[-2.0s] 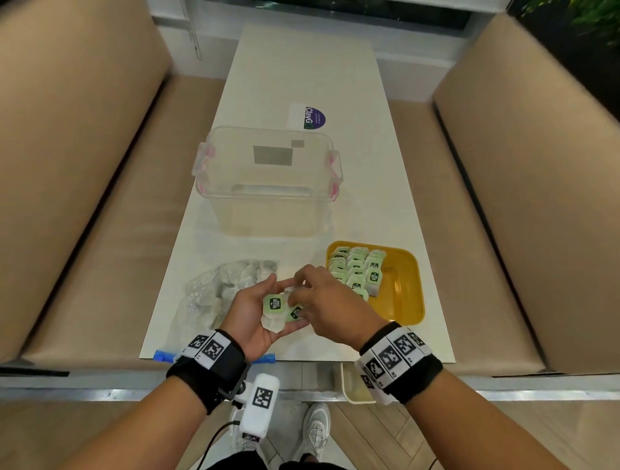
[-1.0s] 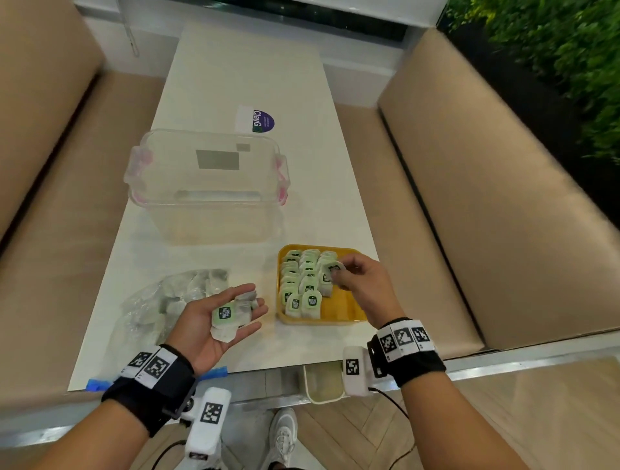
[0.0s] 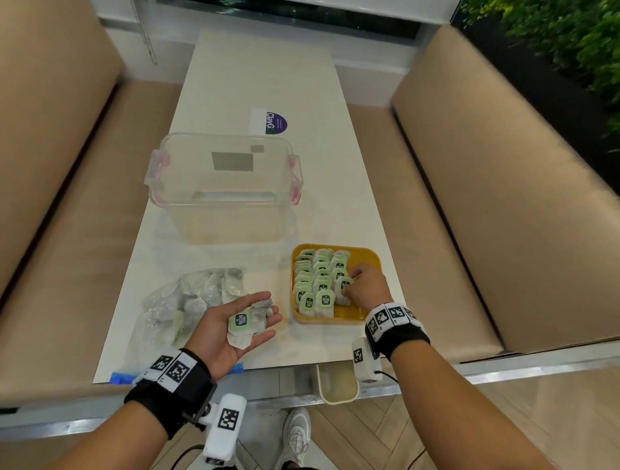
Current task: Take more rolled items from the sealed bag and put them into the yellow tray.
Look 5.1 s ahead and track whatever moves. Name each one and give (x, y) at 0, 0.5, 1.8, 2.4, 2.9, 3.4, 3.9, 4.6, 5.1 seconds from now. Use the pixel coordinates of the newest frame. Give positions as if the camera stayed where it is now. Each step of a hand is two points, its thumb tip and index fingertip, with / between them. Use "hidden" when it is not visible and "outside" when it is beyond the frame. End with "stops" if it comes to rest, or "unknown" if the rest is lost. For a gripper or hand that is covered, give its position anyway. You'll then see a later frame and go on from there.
green-labelled rolled item: (240, 322) (257, 316) (250, 320) (310, 260) (353, 287) (341, 294) (340, 290) stops
green-labelled rolled item: (261, 311) (277, 306) hidden (267, 305) (273, 305) (275, 308) (281, 309) (280, 310) (276, 302)
green-labelled rolled item: (239, 339) (257, 332) (248, 336) (248, 323) (256, 325) (258, 327) (265, 329) (264, 330) (258, 327)
left hand: (250, 300)/(267, 297) (268, 296)/(283, 292) (232, 280)/(272, 292) (241, 278)/(273, 293) (249, 280)/(280, 294) (253, 281)/(282, 296) (261, 285)/(289, 300) (260, 285)/(287, 300) (253, 279)/(282, 294)
right hand: (346, 292)/(350, 276) (341, 295)/(350, 293) (256, 328)/(246, 307) (318, 262)/(320, 258) (362, 286)/(358, 285) (345, 298)/(348, 286) (337, 302)/(346, 297) (335, 287)/(343, 257) (275, 314)/(265, 294)

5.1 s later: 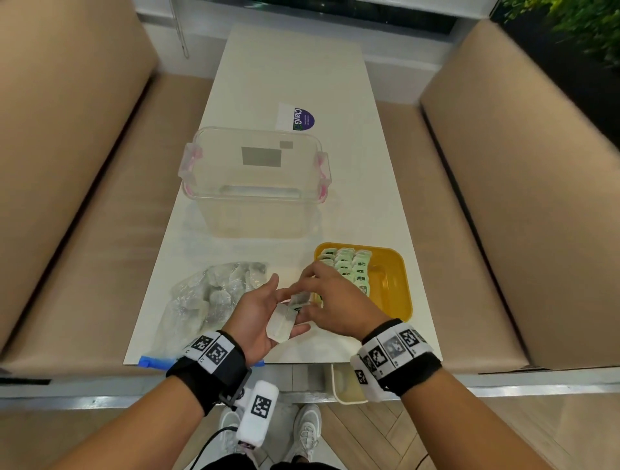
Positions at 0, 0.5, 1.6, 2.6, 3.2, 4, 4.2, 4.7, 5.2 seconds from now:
green-labelled rolled item: (300, 299) (304, 303) (382, 276) (366, 302) (364, 304) (366, 296) (364, 297) stops
green-labelled rolled item: (281, 323) (274, 320) (285, 323) (297, 327) (298, 328) (298, 329) (298, 329) (299, 328) (296, 319)
left hand: (278, 275)/(306, 291) (280, 277)/(303, 288) (295, 284)/(313, 294) (311, 290)/(326, 296) (311, 291)/(325, 298) (312, 292)/(326, 299) (313, 292)/(326, 298) (312, 291)/(325, 299) (288, 278)/(316, 289)
right hand: (299, 311)/(289, 290) (313, 301)/(302, 294) (378, 281)/(387, 278) (375, 305)/(377, 302) (370, 309)/(370, 299) (360, 307)/(372, 299) (358, 307)/(370, 305) (365, 310)/(368, 305) (297, 343)/(295, 320)

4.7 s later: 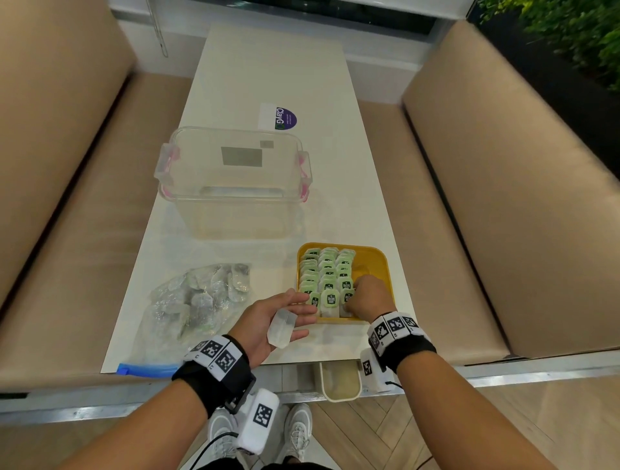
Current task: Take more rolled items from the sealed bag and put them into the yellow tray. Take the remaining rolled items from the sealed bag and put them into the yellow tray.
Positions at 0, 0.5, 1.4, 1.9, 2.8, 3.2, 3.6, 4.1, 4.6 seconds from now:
green-labelled rolled item: (282, 329) (278, 320) (359, 297) (349, 304) (345, 299) stops
left hand: (294, 290)/(308, 298) (269, 278)/(298, 289) (310, 321)/(313, 306) (313, 323)/(312, 303) (313, 322)/(311, 305) (311, 322)/(310, 305) (301, 321)/(299, 298) (180, 404)/(195, 381) (186, 411)/(196, 384)
right hand: (349, 308)/(352, 303) (279, 343)/(277, 320) (372, 295)/(365, 291) (354, 308)/(359, 292) (356, 304)/(357, 303) (354, 285)/(352, 278) (348, 274)/(344, 259) (208, 377)/(218, 344) (215, 359)/(220, 355)

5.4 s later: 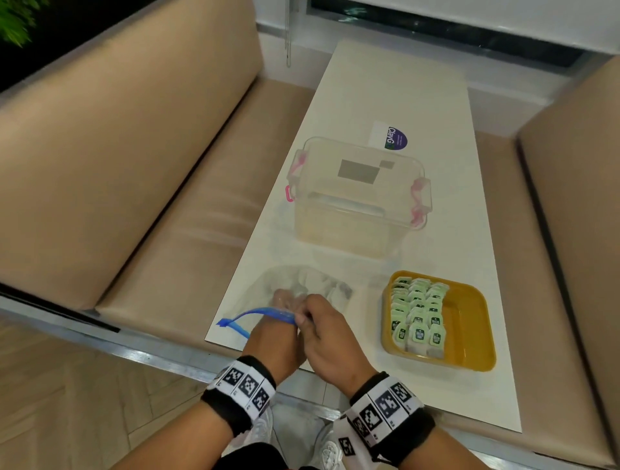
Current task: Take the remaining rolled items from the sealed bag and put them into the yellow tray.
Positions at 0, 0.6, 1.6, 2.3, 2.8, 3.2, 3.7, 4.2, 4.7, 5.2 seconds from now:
clear zip bag with blue seal: (286, 298) (283, 306) (273, 309) (286, 310) (287, 310) (288, 309) (292, 297) (304, 287) (315, 287) (287, 292)
bunch of white rolled items: (310, 286) (310, 286) (303, 294) (311, 298) (297, 290) (283, 286) (285, 328) (291, 339) (295, 321) (335, 295)
left hand: (297, 332)/(301, 326) (338, 314)/(316, 278) (326, 309)/(287, 278) (329, 314)/(318, 281) (311, 287)/(296, 275) (286, 284)/(282, 273) (281, 313)/(284, 299) (284, 316)/(278, 305) (285, 301)/(283, 283) (335, 279)/(318, 268)
right hand: (299, 315)/(299, 322) (338, 302)/(333, 293) (337, 309)/(323, 300) (336, 303)/(320, 296) (335, 297)/(325, 291) (337, 291)/(329, 289) (349, 287)/(340, 286) (360, 282)/(352, 279) (350, 284)/(358, 272) (351, 291)/(343, 275)

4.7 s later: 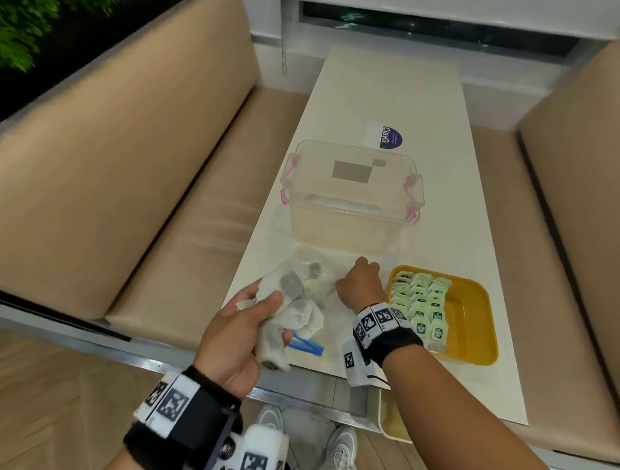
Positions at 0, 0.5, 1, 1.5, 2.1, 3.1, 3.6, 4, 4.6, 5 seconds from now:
clear zip bag with blue seal: (312, 286) (288, 291) stops
bunch of white rolled items: (286, 316) (327, 291) (323, 286) (323, 280) (315, 273) (315, 280) (321, 279) (378, 295) (386, 307) (380, 308)
green-labelled rolled item: hidden hidden hidden (335, 307) (398, 299) (444, 337) stops
left hand: (279, 298)/(277, 282) (330, 277)/(315, 268) (331, 281)/(324, 268) (328, 273)/(309, 264) (321, 268)/(312, 258) (319, 274)/(314, 261) (327, 274)/(321, 259) (382, 292)/(373, 278) (393, 305)/(386, 291) (387, 307)/(386, 288)
right hand: (347, 282)/(355, 270) (346, 287)/(338, 272) (346, 286)/(334, 266) (332, 308)/(343, 302) (395, 301)/(402, 305) (446, 347)/(450, 327) (436, 349)/(449, 322) (445, 341)/(448, 324) (455, 316)/(450, 291) (401, 297)/(405, 274)

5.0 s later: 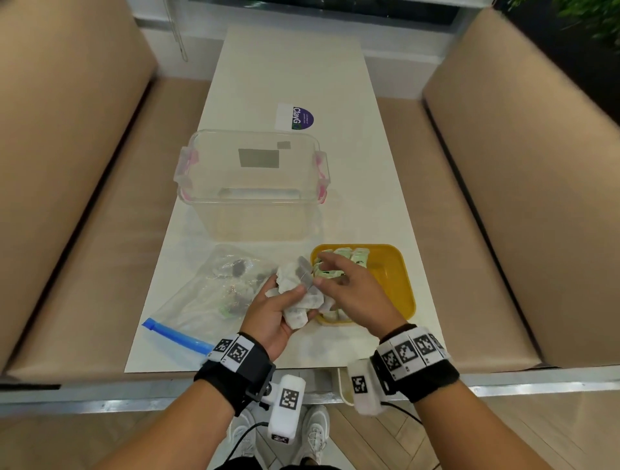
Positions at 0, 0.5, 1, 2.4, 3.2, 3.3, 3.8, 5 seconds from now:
bunch of white rolled items: (299, 293) (278, 289) (275, 289) (273, 285) (277, 291) (277, 292) (278, 292) (301, 302)
green-labelled rolled item: hidden hidden hidden (273, 287) (378, 266) (376, 266) (376, 258) (377, 256)
left hand: (306, 290)/(302, 272) (264, 260)/(293, 266) (269, 267)/(285, 266) (266, 266)/(276, 263) (266, 273)/(280, 269) (266, 274)/(279, 270) (269, 273)/(282, 271) (301, 280)/(309, 276)
right hand: (317, 277)/(319, 253) (297, 284)/(283, 261) (281, 280)/(279, 268) (278, 283)/(282, 280) (387, 258)/(382, 263) (384, 259)/(380, 264) (381, 250)/(380, 252) (291, 264)/(283, 261)

